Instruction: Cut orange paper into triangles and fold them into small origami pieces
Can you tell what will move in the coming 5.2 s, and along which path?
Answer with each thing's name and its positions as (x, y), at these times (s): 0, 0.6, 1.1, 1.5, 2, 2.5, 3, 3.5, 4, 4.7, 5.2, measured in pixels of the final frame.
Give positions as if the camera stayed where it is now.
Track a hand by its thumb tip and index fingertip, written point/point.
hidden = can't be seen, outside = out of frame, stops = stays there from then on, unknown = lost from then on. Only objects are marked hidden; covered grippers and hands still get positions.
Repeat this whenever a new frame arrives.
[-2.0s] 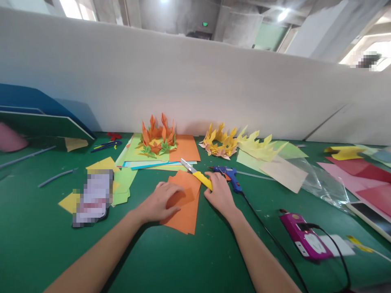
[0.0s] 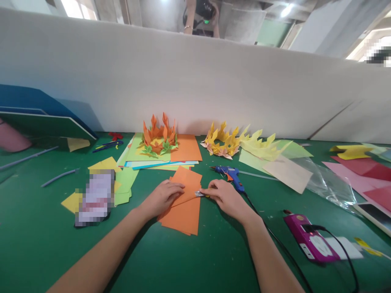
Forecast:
left hand: (180, 192)/(184, 195) (175, 191)/(186, 194) (179, 193)/(186, 195) (179, 193)/(186, 195) (179, 193)/(186, 195) (180, 193)/(186, 195) (179, 193)/(186, 195) (178, 195)/(182, 197) (181, 203)/(182, 197) (178, 192)/(181, 197) (177, 192)/(181, 197)
right hand: (210, 193)/(199, 191) (215, 193)/(202, 192) (210, 195)/(199, 193) (210, 194)/(199, 194) (212, 197)/(200, 197) (212, 199)/(198, 197) (210, 199)/(198, 198) (211, 200)/(198, 198) (207, 197)/(195, 196) (206, 197)/(195, 198) (208, 200)/(196, 199)

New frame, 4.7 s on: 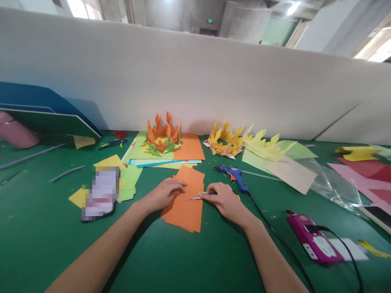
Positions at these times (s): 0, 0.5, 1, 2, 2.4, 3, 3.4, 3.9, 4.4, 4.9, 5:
yellow utility knife: (209, 195) (208, 198) (205, 198) (197, 200) (183, 209) (205, 182) (217, 191) stops
folded orange paper triangle: (189, 182) (189, 183) (189, 183) (189, 182) (189, 182) (187, 183) (184, 178) (185, 178) (187, 179) (191, 172) (202, 156)
orange paper strip: hidden hidden hidden hidden hidden hidden hidden hidden (169, 184) (160, 183) (151, 181)
left hand: (180, 190)/(184, 195) (179, 190)/(184, 195) (179, 190)/(184, 195) (179, 191)/(184, 194) (178, 190)/(183, 195) (184, 203)/(187, 184) (173, 181)/(173, 173) (175, 179)/(167, 174) (174, 183)/(167, 173) (160, 174)/(159, 168) (150, 175)/(154, 171)
right hand: (208, 196)/(197, 196) (210, 198)/(198, 198) (207, 199)/(195, 199) (199, 202)/(189, 201) (189, 210)/(178, 210) (209, 186)/(202, 176) (187, 204)/(183, 181) (191, 195)/(196, 173) (199, 185)/(197, 181) (206, 173)/(202, 173) (209, 168)/(204, 164)

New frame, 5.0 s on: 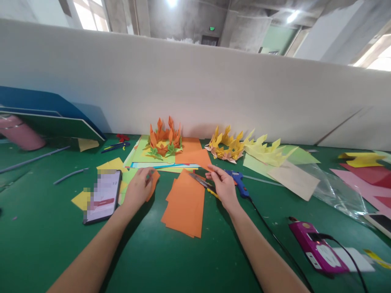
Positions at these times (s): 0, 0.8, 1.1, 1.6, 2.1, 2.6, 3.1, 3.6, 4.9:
yellow utility knife: (209, 188) (213, 182) (214, 185) (223, 193) stops
orange paper strip: (153, 184) (145, 187) (145, 187) (145, 187) (141, 186) (139, 183) stops
orange paper sheet: (185, 200) (189, 197) (187, 196) (185, 194) (185, 194) (185, 194) (184, 192) (185, 189) (187, 198)
left hand: (152, 178)/(156, 174) (183, 204)/(184, 190) (181, 205)/(181, 188) (182, 205)/(180, 187) (178, 191)/(167, 174) (182, 198)/(177, 179) (174, 191)/(178, 177) (172, 184)/(174, 179) (184, 190)/(177, 185)
right hand: (211, 172)/(206, 168) (218, 189)/(214, 186) (203, 190)/(199, 183) (191, 199)/(187, 189) (192, 199)/(188, 188) (192, 199)/(187, 187) (192, 199)/(186, 189) (193, 197)/(190, 183) (195, 194)/(190, 184)

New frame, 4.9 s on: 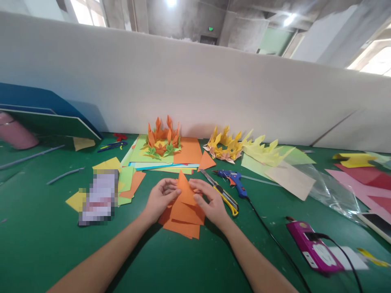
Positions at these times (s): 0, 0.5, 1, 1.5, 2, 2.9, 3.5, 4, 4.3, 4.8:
orange paper sheet: (185, 199) (191, 204) (193, 205) (193, 206) (192, 206) (192, 206) (193, 220) (192, 222) (192, 224) (191, 226)
left hand: (182, 191)/(175, 185) (189, 199)/(181, 188) (188, 200)/(182, 191) (188, 200)/(182, 191) (189, 199)/(181, 193) (186, 200)/(185, 200) (182, 209)/(194, 202) (181, 212)/(194, 204) (180, 214)/(195, 206) (180, 216)/(198, 204)
right hand: (194, 195)/(188, 185) (187, 199)/(185, 197) (189, 197)/(186, 192) (189, 197)/(186, 192) (188, 196)/(186, 192) (186, 196)/(185, 194) (191, 190)/(194, 195) (191, 191)/(196, 196) (193, 190)/(195, 196) (194, 188)/(196, 196)

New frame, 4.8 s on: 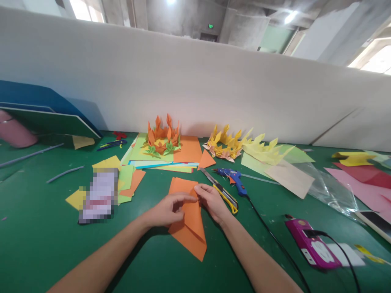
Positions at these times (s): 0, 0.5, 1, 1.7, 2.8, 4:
orange paper sheet: (191, 224) (191, 226) (193, 223) (188, 202) (171, 183) (178, 196)
left hand: (180, 214)/(197, 202) (179, 217)/(199, 202) (181, 215)/(199, 198) (181, 205)/(190, 180) (165, 174)/(158, 162) (177, 189)/(176, 183)
right hand: (194, 187)/(195, 194) (194, 189)/(197, 193) (196, 183)/(197, 189) (190, 191)/(195, 196) (194, 186)/(197, 194) (189, 209)/(180, 211)

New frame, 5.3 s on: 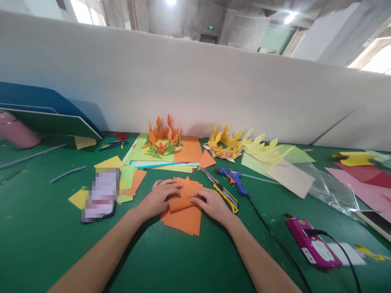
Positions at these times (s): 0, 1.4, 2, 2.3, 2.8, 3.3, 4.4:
right hand: (190, 198)/(192, 203) (189, 193)/(193, 194) (189, 193)/(191, 193) (194, 197)/(190, 199) (198, 201)/(190, 206) (198, 201)/(191, 205) (203, 199)/(195, 204)

